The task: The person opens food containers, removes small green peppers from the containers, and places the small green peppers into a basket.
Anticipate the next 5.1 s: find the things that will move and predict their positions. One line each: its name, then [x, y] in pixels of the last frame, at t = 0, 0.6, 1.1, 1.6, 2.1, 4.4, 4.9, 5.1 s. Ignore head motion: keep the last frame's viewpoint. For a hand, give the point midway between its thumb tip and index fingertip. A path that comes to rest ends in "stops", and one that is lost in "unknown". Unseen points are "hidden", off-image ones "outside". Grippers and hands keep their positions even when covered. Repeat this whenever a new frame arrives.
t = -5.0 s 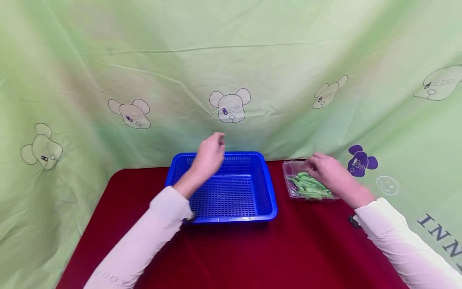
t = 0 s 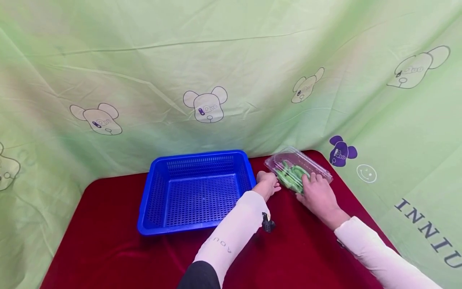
clear plastic clamshell container: [297, 171] [293, 173] [292, 174] [293, 174] [293, 173] [288, 183] stops
right hand: [308, 187] [295, 188] [296, 197] [294, 200] [290, 199] [366, 192] [361, 200] [360, 198]

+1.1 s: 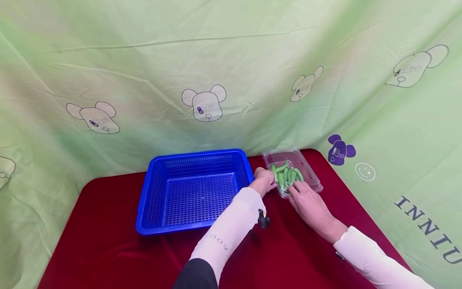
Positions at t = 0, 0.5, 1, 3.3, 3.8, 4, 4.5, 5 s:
clear plastic clamshell container: [291, 173] [292, 173] [292, 172] [287, 182] stops
left hand: [277, 176] [276, 176] [276, 177] [274, 180] [276, 180] [277, 170] [194, 174] [165, 227]
right hand: [295, 196] [293, 199] [289, 198] [364, 190] [359, 199] [359, 197] [308, 171] [280, 175]

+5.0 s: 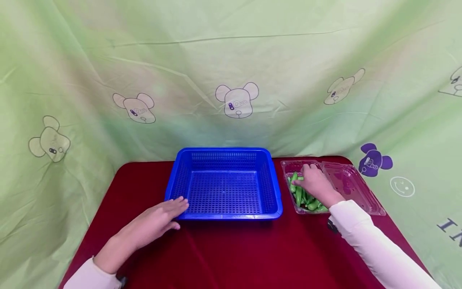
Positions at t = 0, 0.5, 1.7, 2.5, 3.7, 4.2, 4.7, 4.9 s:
small green pepper: hidden [292, 181] [280, 153] [233, 156] [205, 173] stops
right hand: [305, 180] [301, 183] [288, 157] [243, 158] [218, 175] [216, 175] [218, 172] [222, 167]

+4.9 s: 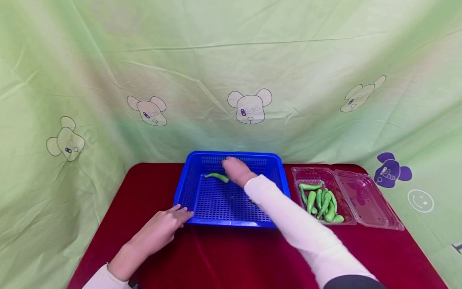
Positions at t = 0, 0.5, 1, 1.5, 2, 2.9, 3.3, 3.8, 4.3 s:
small green pepper: [310, 201] [310, 201] [310, 201] [311, 203] [309, 203] [306, 175] [292, 165] [270, 161] [248, 161]
right hand: [232, 171] [280, 152] [315, 184] [318, 202] [316, 201] [315, 178] [302, 171] [281, 164] [259, 166]

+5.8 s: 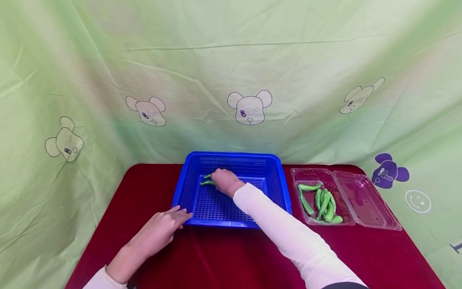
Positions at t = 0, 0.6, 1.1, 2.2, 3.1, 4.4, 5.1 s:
small green pepper: [325, 203] [325, 203] [325, 203] [325, 203] [319, 202] [305, 170] [263, 162]
right hand: [222, 187] [221, 187] [229, 175] [323, 185] [328, 201] [319, 172] [277, 163]

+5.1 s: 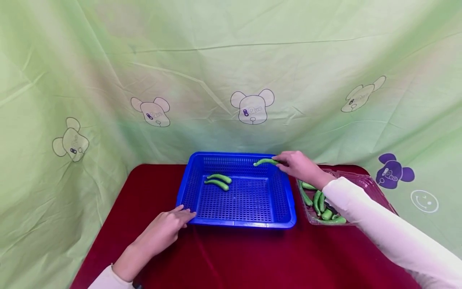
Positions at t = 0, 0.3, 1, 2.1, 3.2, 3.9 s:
small green pepper: [266, 161] [249, 161] [221, 171] [212, 188] [217, 189] [217, 189]
right hand: [280, 163] [262, 165] [238, 176] [220, 192] [272, 167] [322, 188]

